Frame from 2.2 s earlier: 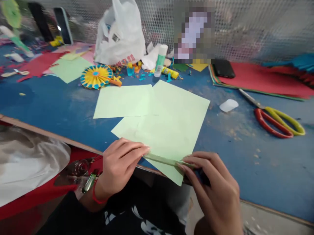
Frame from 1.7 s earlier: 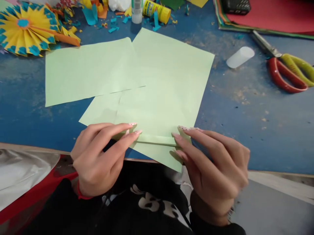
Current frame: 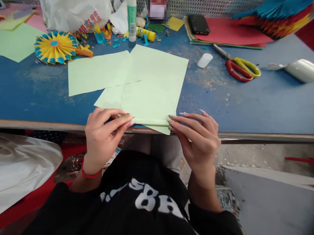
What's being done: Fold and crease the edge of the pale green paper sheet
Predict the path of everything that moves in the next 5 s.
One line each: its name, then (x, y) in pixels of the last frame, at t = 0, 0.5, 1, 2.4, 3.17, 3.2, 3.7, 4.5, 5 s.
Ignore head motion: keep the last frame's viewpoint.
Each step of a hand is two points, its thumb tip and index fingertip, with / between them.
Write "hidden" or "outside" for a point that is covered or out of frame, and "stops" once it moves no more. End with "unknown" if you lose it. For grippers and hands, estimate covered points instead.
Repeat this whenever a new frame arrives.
left hand: (129, 121)/(133, 118) (134, 120)/(135, 118) (147, 132)/(141, 111) (156, 137)/(153, 114) (158, 141)/(155, 115) (158, 141)/(155, 116) (155, 139)/(153, 115) stops
right hand: (176, 127)/(166, 123) (174, 125)/(172, 120) (173, 128)/(171, 125) (167, 132)/(169, 117) (165, 135)/(168, 118) (165, 135)/(168, 118) (164, 136)/(168, 119) (165, 132)/(166, 118) (179, 125)/(177, 124)

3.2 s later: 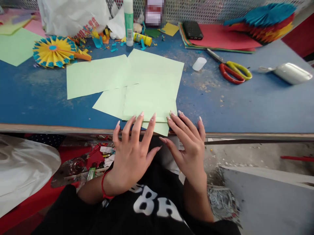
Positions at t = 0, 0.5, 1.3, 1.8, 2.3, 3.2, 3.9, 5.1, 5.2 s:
left hand: (156, 142)/(153, 117) (153, 140)/(151, 117) (154, 139)/(151, 118) (155, 140)/(150, 118) (159, 137)/(150, 115) (156, 137)/(153, 116) (151, 136)/(152, 116) (154, 138)/(149, 115) (154, 138)/(149, 115)
right hand: (163, 136)/(165, 119) (162, 137)/(165, 120) (163, 133)/(163, 119) (176, 126)/(174, 125) (177, 126)/(174, 120) (177, 130)/(175, 129) (176, 130)/(179, 116) (165, 135)/(163, 121) (166, 135)/(165, 121)

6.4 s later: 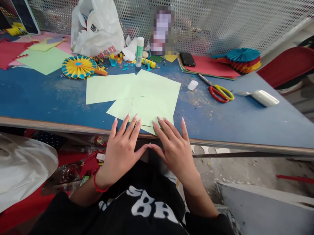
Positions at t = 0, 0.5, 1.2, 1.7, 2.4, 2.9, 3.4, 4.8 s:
pale green paper sheet with pleated edge: (153, 113) (152, 113) (151, 115) (150, 113) (150, 111) (151, 109) (153, 123) (156, 115)
left hand: (148, 141)/(142, 120) (137, 142)/(142, 117) (132, 140)/(131, 115) (135, 138)/(132, 115) (164, 151)/(164, 124) (108, 136)/(105, 117) (143, 161)/(146, 155) (146, 138)/(155, 126)
right hand: (148, 143)/(153, 123) (136, 141)/(139, 121) (127, 142)/(127, 118) (138, 142)/(140, 121) (165, 145)/(168, 126) (161, 146)/(169, 124) (176, 153)/(172, 152) (172, 134)/(169, 135)

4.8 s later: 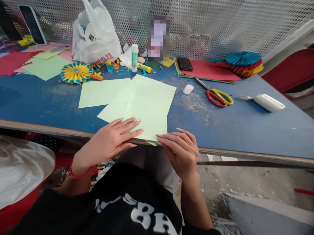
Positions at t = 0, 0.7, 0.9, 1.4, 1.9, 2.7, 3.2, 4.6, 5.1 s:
left hand: (135, 143)/(145, 131) (135, 129)/(137, 127) (134, 130)/(140, 126) (128, 136)/(136, 129) (131, 124)/(132, 123) (133, 136)/(139, 127) (133, 129)/(130, 130) (133, 145)/(129, 125) (128, 135)/(133, 132)
right hand: (161, 140)/(158, 141) (160, 130)/(160, 131) (158, 135)/(153, 130) (162, 138)/(154, 133) (161, 130)/(157, 129) (161, 137)/(157, 127) (163, 135)/(157, 134) (156, 147)/(156, 131) (155, 147)/(157, 130)

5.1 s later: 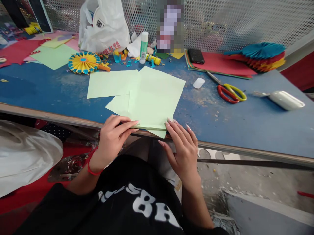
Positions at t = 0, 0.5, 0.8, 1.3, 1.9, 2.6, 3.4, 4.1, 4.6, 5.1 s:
pale green paper sheet with pleated edge: (151, 110) (154, 104) (154, 105) (153, 106) (154, 109) (153, 109) (153, 103) (152, 105) stops
left hand: (135, 127)/(141, 123) (135, 114)/(136, 113) (131, 117)/(135, 118) (132, 129)/(138, 119) (142, 137)/(141, 118) (145, 138)/(145, 120) (147, 138)/(147, 120) (148, 139)/(146, 116) (143, 137)/(145, 120) (145, 135)/(145, 120)
right hand: (162, 140)/(165, 122) (159, 139)/(165, 120) (156, 143)/(165, 119) (157, 143)/(165, 121) (174, 133)/(169, 127) (171, 131)/(169, 125) (168, 125)/(163, 120) (148, 139)/(146, 120) (145, 138)/(146, 122) (160, 140)/(166, 124)

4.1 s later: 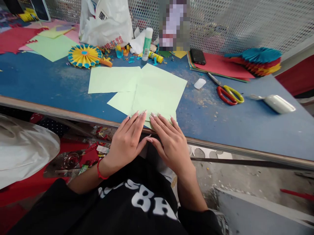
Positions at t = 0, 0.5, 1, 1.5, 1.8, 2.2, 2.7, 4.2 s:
pale green paper sheet with pleated edge: (155, 103) (155, 105) (156, 104) (156, 104) (156, 105) (156, 105) (156, 104) (139, 115)
left hand: (149, 137)/(148, 113) (145, 135)/(147, 118) (146, 133)/(147, 117) (143, 131)/(148, 118) (141, 133)/(147, 119) (135, 132)/(141, 118) (133, 132)/(135, 112) (133, 132)/(138, 125)
right hand: (149, 136)/(148, 118) (146, 135)/(148, 120) (161, 138)/(167, 122) (163, 139)/(177, 117) (137, 137)/(148, 116) (163, 140)/(171, 123) (165, 138)/(172, 124) (140, 161)/(131, 158)

